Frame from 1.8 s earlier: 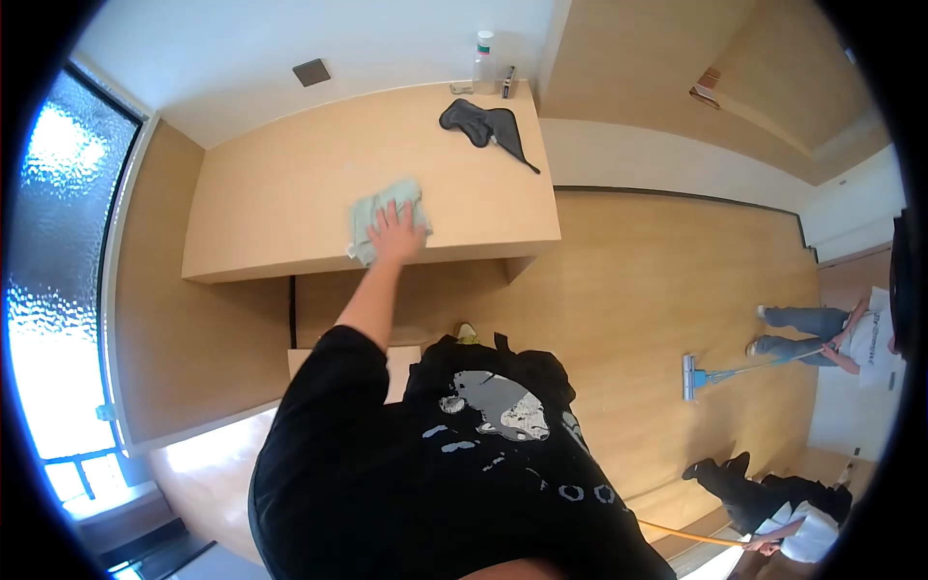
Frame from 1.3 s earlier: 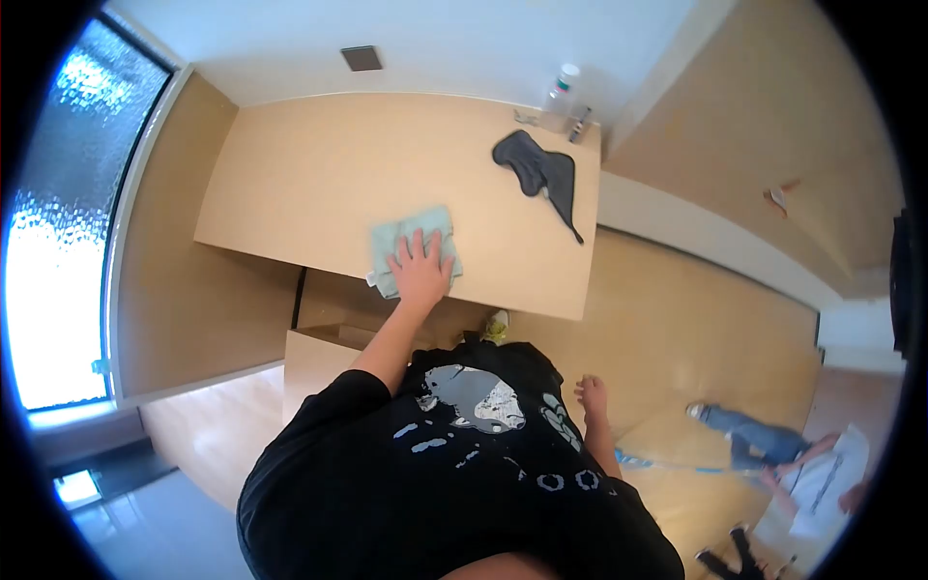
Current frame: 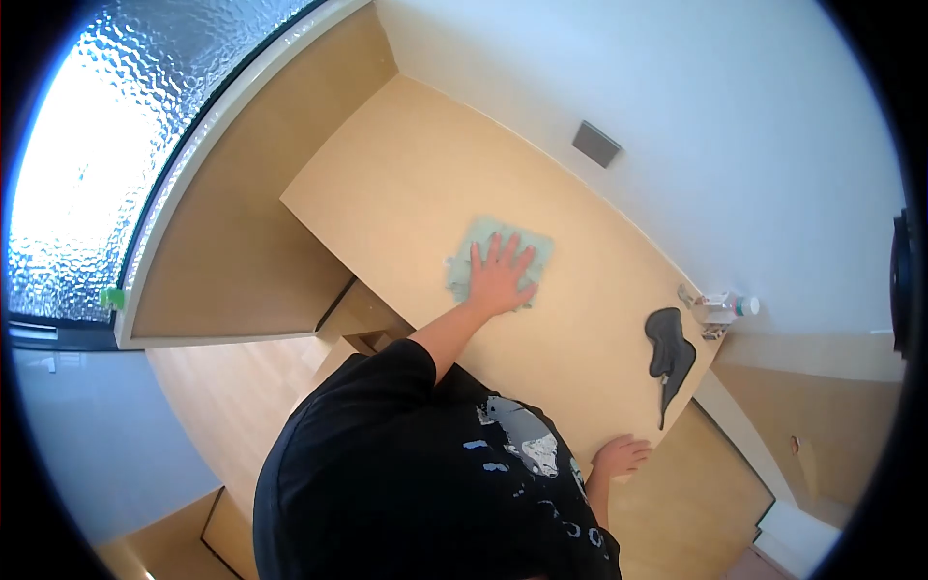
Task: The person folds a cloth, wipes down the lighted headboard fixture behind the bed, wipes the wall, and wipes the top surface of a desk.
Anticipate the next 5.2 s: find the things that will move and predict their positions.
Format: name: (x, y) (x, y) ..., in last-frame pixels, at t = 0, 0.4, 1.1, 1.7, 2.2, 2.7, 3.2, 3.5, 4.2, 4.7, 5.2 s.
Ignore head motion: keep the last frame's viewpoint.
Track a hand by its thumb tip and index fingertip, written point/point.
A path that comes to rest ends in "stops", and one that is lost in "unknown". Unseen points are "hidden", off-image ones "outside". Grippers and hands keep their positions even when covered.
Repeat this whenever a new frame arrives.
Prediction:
light green cloth: (500, 261) (356, 204) (329, 204) (502, 301) (583, 394) (607, 423) (524, 253) (469, 164) (402, 113) (503, 183) (635, 284)
left hand: (531, 285)/(528, 246) (386, 207)/(369, 180) (359, 203)/(339, 185) (492, 339)/(515, 307) (555, 423)/(589, 416) (582, 455)/(609, 453) (528, 283)/(549, 259) (490, 179)/(491, 152) (428, 114)/(417, 95) (519, 209)/(528, 179) (641, 317)/(660, 302)
right hand: (630, 436)/(650, 442) (588, 401)/(614, 404) (557, 402)/(588, 395) (564, 453)/(589, 453) (478, 479)/(487, 484) (464, 463)/(467, 467) (486, 441)/(490, 442) (541, 431)/(539, 429) (544, 435)/(543, 431) (580, 444)/(580, 469) (571, 443)/(579, 470)

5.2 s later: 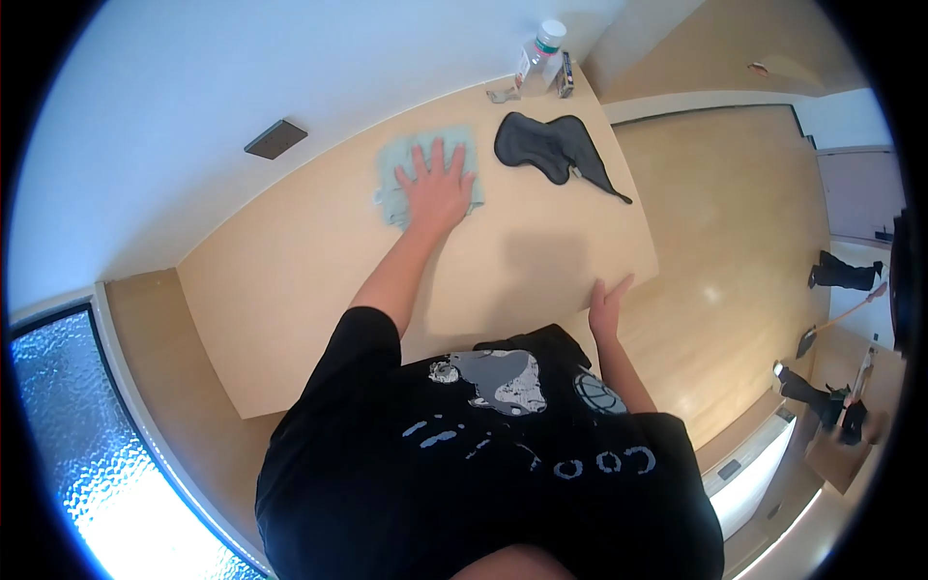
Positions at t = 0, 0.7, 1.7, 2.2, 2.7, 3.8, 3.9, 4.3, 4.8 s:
light green cloth: (429, 177) (300, 224) (252, 316) (380, 310) (490, 308) (530, 294) (493, 305) (295, 359) (244, 411)
left hand: (469, 177)/(458, 148) (321, 213)/(303, 195) (265, 298)/(244, 289) (403, 300)/(382, 277) (521, 303)/(510, 277) (567, 311)/(566, 271) (530, 320)/(527, 281) (318, 349)/(291, 327) (241, 400)/(225, 398)
right hand: (600, 281)/(634, 275) (611, 282)/(637, 281) (587, 289)/(622, 289) (589, 311)/(618, 288) (641, 369)/(641, 363) (613, 362)/(611, 358) (601, 356)/(599, 353) (603, 306)/(596, 302) (600, 305)/(606, 300)

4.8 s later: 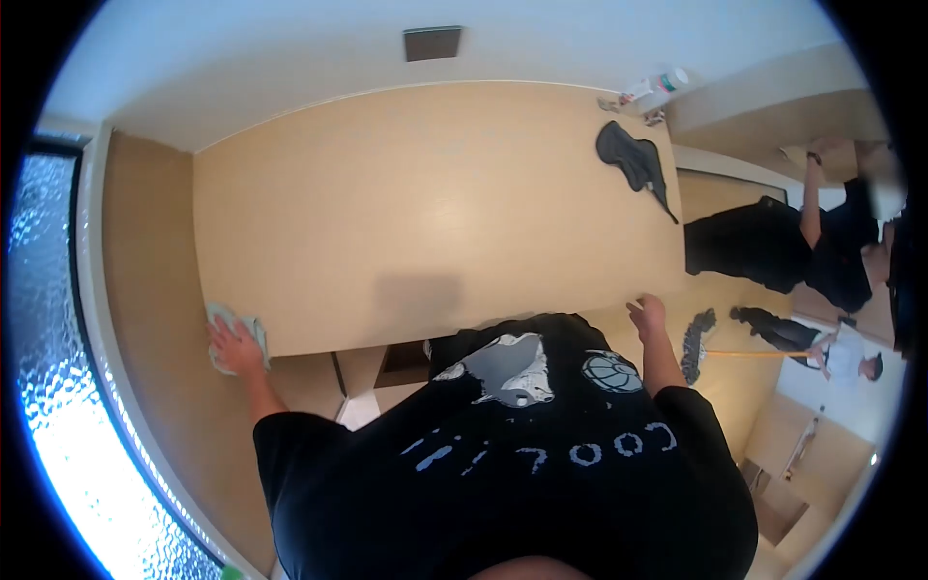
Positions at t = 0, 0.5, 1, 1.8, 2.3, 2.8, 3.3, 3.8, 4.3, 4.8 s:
light green cloth: (236, 339) (339, 316) (603, 270) (658, 254) (612, 233) (299, 260) (225, 281) (364, 251) (571, 218) (606, 205)
left hand: (237, 324)/(215, 318) (364, 305)/(332, 280) (625, 289)/(620, 249) (674, 266)/(675, 244) (633, 245)/(636, 219) (312, 238)/(284, 228) (225, 251)/(204, 257) (389, 230)/(359, 209) (600, 226)/(592, 192) (632, 211)/(623, 181)
right hand: (637, 293)/(639, 292) (688, 285)/(670, 284) (675, 345)/(662, 347) (647, 370)/(637, 372) (629, 351)/(623, 350) (655, 277)/(641, 279) (639, 274)/(626, 286) (639, 276)/(624, 287) (642, 289)/(635, 301) (654, 288)/(656, 306)

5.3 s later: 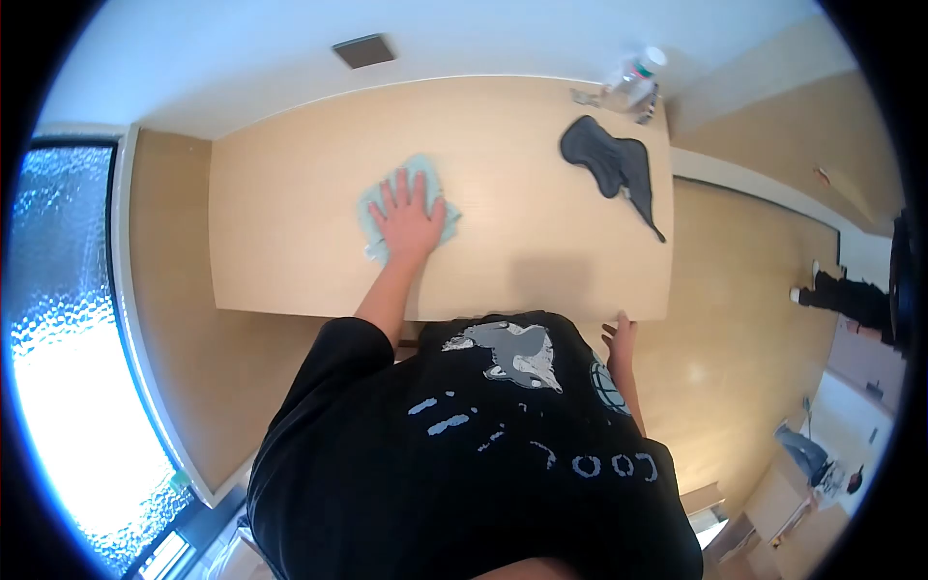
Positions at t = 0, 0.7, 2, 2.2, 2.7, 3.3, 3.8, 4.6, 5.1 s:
light green cloth: (409, 210) (228, 219) (410, 165) (470, 148) (534, 121) (399, 117) (241, 184) (244, 180) (362, 213)
left hand: (437, 204)/(415, 176) (231, 193)/(214, 199) (443, 165)/(432, 127) (503, 158)/(501, 119) (560, 133)/(573, 103) (423, 115)/(425, 85) (248, 164)/(236, 153) (255, 159)/(238, 154) (391, 209)/(377, 175)
right hand: (622, 312)/(621, 314) (614, 300)/(607, 308) (604, 297)/(613, 298) (600, 302)/(610, 305) (600, 303)/(609, 303) (599, 303)/(587, 313) (608, 304)/(592, 315) (599, 302)/(592, 318) (589, 299)/(591, 311)

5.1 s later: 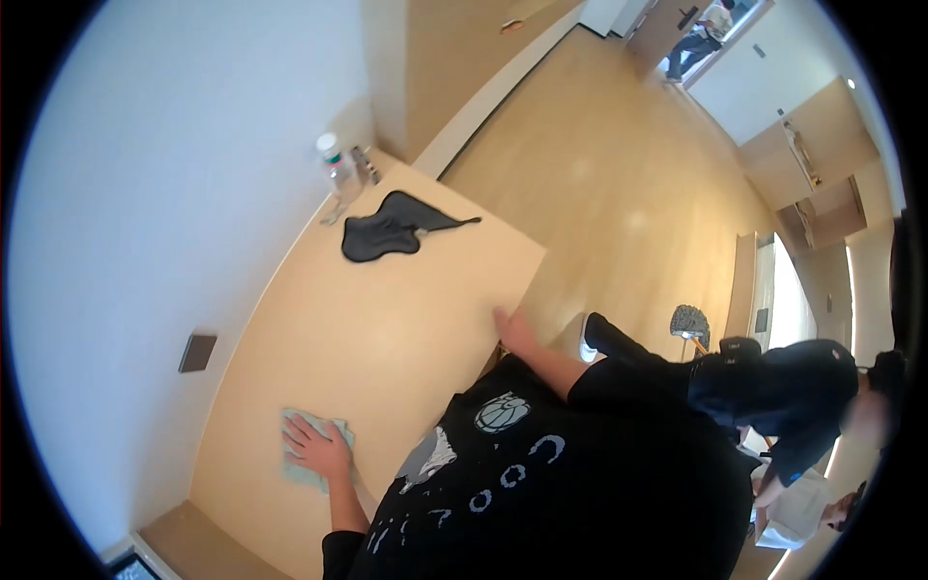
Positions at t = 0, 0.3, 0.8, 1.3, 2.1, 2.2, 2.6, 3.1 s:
light green cloth: (316, 448) (395, 391) (499, 284) (508, 251) (576, 45) (580, 18) (540, 5) outside
left hand: (327, 426)/(293, 417) (419, 371)/(385, 353) (524, 276)/(504, 251) (525, 248)/(512, 230) (569, 38)/(562, 33) (578, 16)/(568, 6) (551, 11)/outside (560, 5)/outside
right hand: (494, 311)/(509, 313) (509, 317)/(513, 319) (623, 311)/(621, 316) (619, 315)/(618, 324) (631, 185)/(628, 194) (632, 184)/(631, 192) (637, 122)/(635, 128) (612, 94)/(612, 100)

